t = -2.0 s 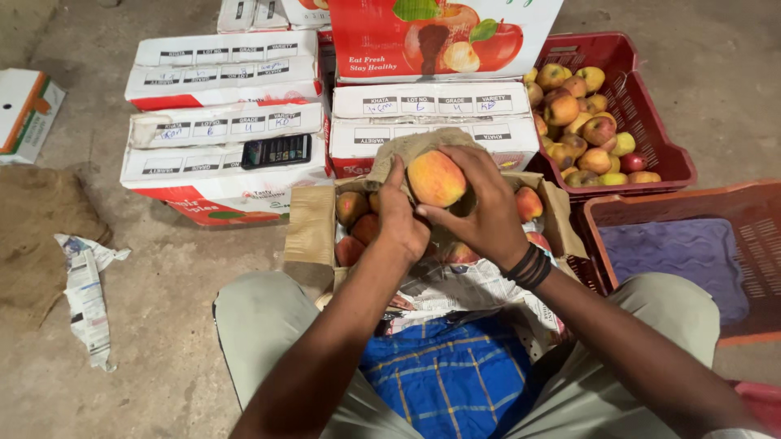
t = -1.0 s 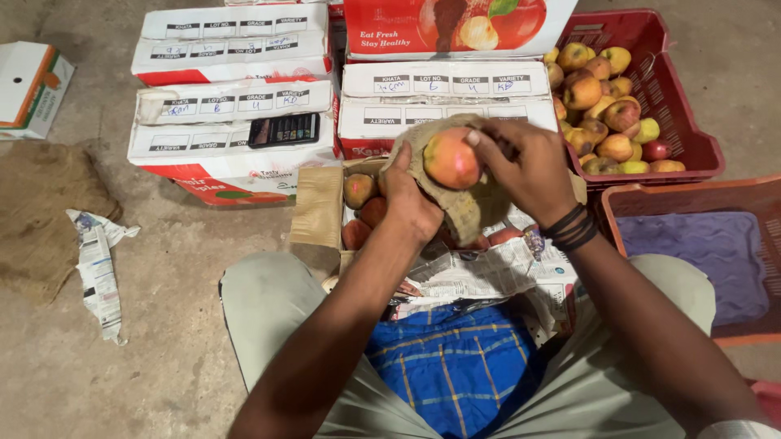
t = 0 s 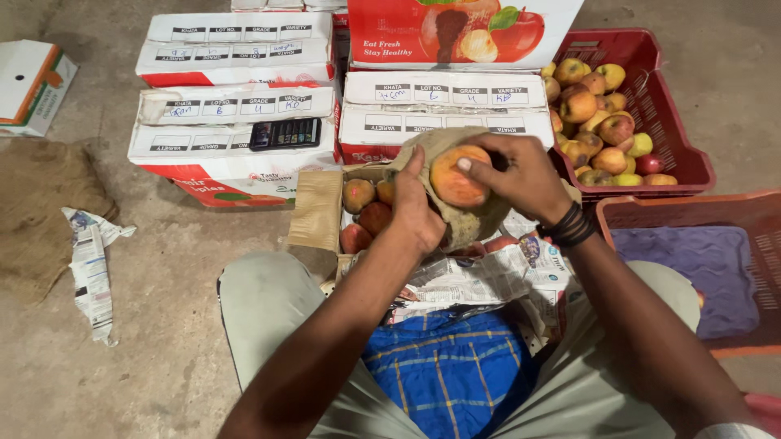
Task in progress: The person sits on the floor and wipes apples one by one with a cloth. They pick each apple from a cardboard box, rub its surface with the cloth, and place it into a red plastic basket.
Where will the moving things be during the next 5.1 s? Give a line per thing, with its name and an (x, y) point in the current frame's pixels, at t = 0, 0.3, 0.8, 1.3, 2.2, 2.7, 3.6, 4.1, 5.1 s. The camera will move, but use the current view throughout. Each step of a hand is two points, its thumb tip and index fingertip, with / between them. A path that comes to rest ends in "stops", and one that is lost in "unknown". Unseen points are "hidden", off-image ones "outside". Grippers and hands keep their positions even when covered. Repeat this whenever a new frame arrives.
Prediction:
tan wiping cloth: (461, 215) (452, 213) (462, 213) (479, 219) (460, 206) stops
yellow-orange apple: (460, 176) (452, 173) (453, 161) (455, 149) (468, 167) (469, 153) (462, 162) (459, 157) (460, 150)
right hand: (452, 164)/(456, 136) (450, 192)/(447, 127) (445, 191)/(460, 124) (451, 183)/(466, 113) (464, 191)/(467, 137) (479, 183)/(474, 111) (467, 194)/(458, 132) (466, 188)/(465, 126) (460, 193)/(466, 116)

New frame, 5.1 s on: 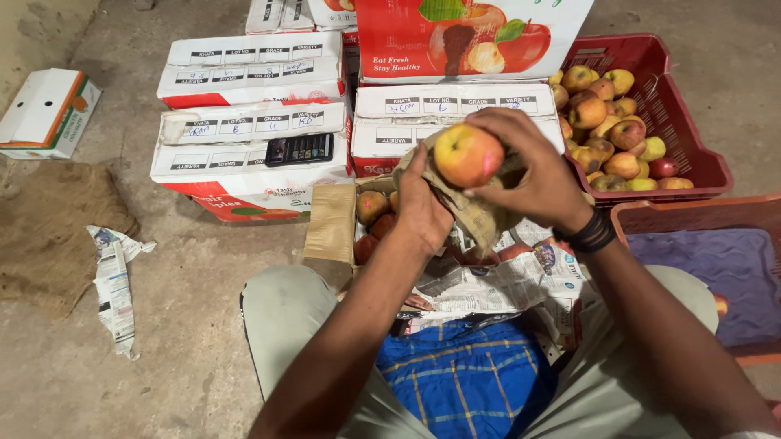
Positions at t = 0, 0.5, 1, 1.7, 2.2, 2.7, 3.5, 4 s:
yellow-orange apple: (469, 155) (468, 160) (470, 185) (479, 143) (471, 159) (470, 157) (472, 167) (469, 160)
left hand: (417, 143)/(457, 141) (420, 152)/(460, 159) (429, 157)/(461, 165) (430, 151)/(466, 152) (425, 148)/(466, 153) (427, 146)/(467, 150) (428, 149)/(464, 157) (425, 147)/(461, 150)
right hand: (470, 197)/(474, 122) (465, 190)/(472, 128) (474, 211)/(460, 150) (473, 184)/(470, 126) (471, 197)/(465, 132) (478, 195)/(462, 133) (474, 204)/(467, 133) (472, 195)/(469, 131)

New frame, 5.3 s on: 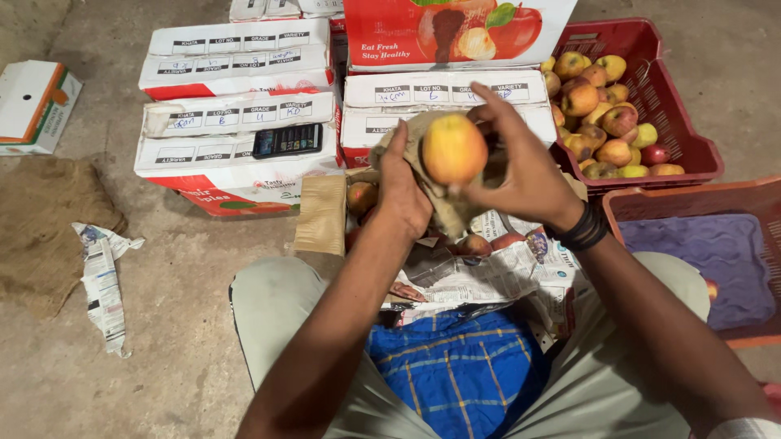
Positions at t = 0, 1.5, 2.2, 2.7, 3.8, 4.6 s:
tan wiping cloth: (444, 195) (462, 211) (469, 207) (468, 208) (454, 206) (463, 193)
yellow-orange apple: (454, 150) (468, 165) (463, 144) (464, 151) (467, 159) (470, 137)
left hand: (401, 124)/(442, 129) (420, 135)/(459, 151) (420, 141)/(459, 144) (423, 143)/(456, 145) (413, 147)/(450, 148) (413, 141)/(454, 139)
right hand: (456, 190)/(466, 100) (456, 190)/(463, 131) (459, 181)/(462, 114) (462, 185)/(458, 121) (464, 194)/(473, 122) (461, 171)/(475, 102)

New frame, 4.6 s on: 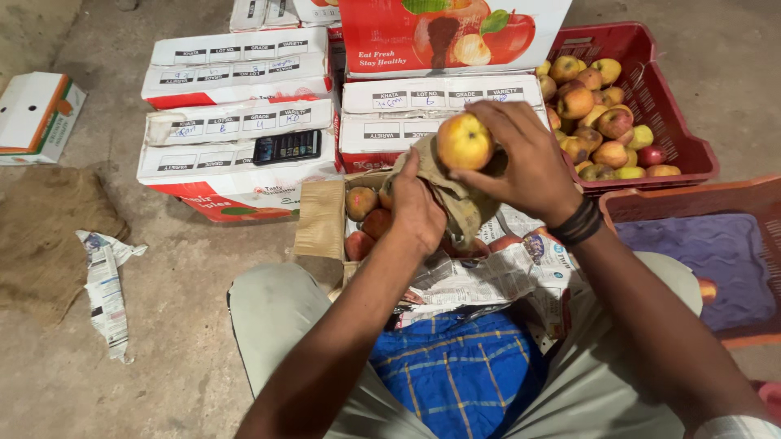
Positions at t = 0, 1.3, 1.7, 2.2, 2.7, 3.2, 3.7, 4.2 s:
tan wiping cloth: (459, 198) (480, 206) (467, 180) (453, 132) (456, 135) (448, 139) (430, 169) (418, 172)
yellow-orange apple: (464, 143) (468, 155) (503, 118) (672, 248) hidden hidden hidden hidden
red apple with yellow patch: hidden (538, 197) (538, 197) (538, 197) (538, 197) (531, 184) (525, 128) (445, 149)
left hand: (409, 147)/(449, 144) (419, 153)/(453, 150) (411, 144)/(447, 138) (375, 109)/(421, 100) (410, 113)/(433, 109) (400, 120)/(423, 114) (381, 144)/(417, 137) (385, 145)/(425, 150)
right hand: (455, 176)/(468, 108) (468, 190)/(466, 114) (508, 157)/(516, 96) (660, 239)/(685, 245) (618, 179)/(630, 169) (524, 206)/(537, 179) (510, 193)/(498, 130) (450, 186)/(455, 130)

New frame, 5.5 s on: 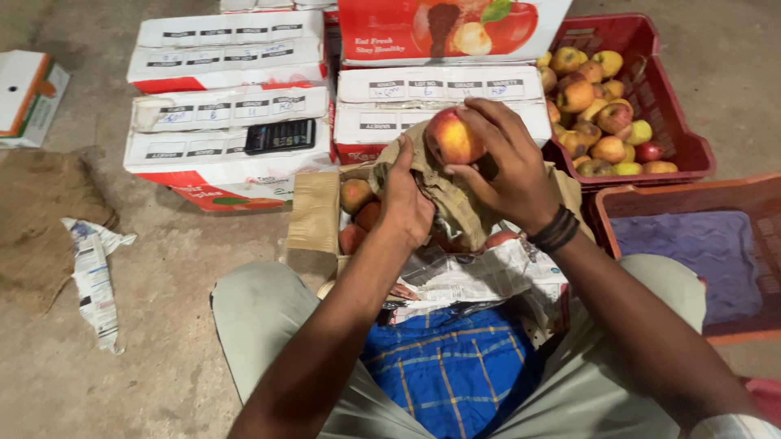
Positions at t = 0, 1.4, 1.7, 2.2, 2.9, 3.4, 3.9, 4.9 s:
tan wiping cloth: (447, 190) (433, 168) (434, 169) (440, 177) (466, 197) (466, 199) (443, 187) (458, 199)
red apple with yellow patch: (455, 137) (477, 140) (476, 142) (454, 149) (478, 138) (476, 153) (460, 163) (449, 152)
left hand: (402, 132)/(442, 133) (460, 151)/(446, 138) (460, 149)/(446, 137) (416, 134)/(450, 137) (424, 138)/(460, 139) (417, 142)/(453, 142) (402, 133)/(446, 136) (411, 144)/(451, 146)
right hand: (450, 171)/(464, 111) (489, 140)/(479, 99) (484, 137)/(478, 98) (456, 183)/(464, 114) (465, 169)/(479, 99) (463, 189)/(468, 111) (461, 202)/(461, 124) (462, 176)/(460, 109)

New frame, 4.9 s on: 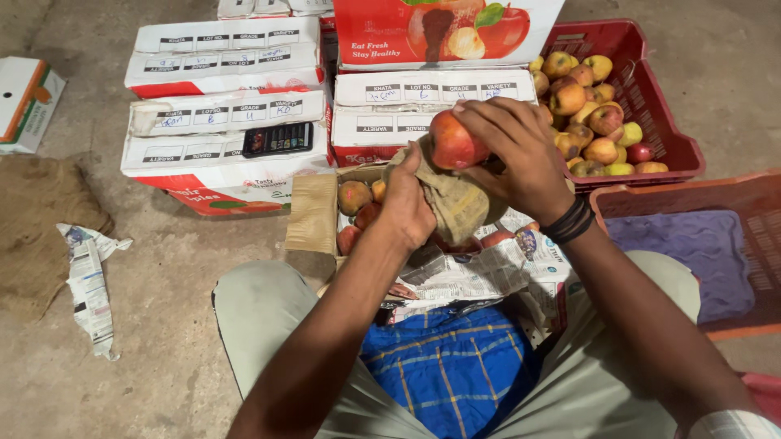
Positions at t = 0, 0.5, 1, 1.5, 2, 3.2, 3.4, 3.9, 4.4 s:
tan wiping cloth: (456, 198) (470, 215) (452, 187) (441, 196) (450, 208) (440, 196) (446, 192) (444, 199) (438, 193)
red apple with yellow patch: (456, 139) (457, 158) (470, 131) (448, 154) (449, 163) (454, 162) (459, 151) (458, 164) (459, 171)
left hand: (410, 143)/(449, 145) (412, 141)/(451, 139) (399, 138)/(442, 133) (397, 149)/(432, 144) (402, 146)/(441, 152) (397, 138)/(434, 140) (405, 138)/(446, 145) (408, 141)/(437, 150) (404, 147)/(440, 151)
right hand: (460, 174)/(459, 107) (454, 194)/(467, 124) (463, 171)/(479, 95) (453, 194)/(452, 121) (456, 198)/(450, 130) (466, 186)/(452, 123) (460, 174)/(456, 126) (465, 193)/(455, 131) (462, 200)/(452, 136)

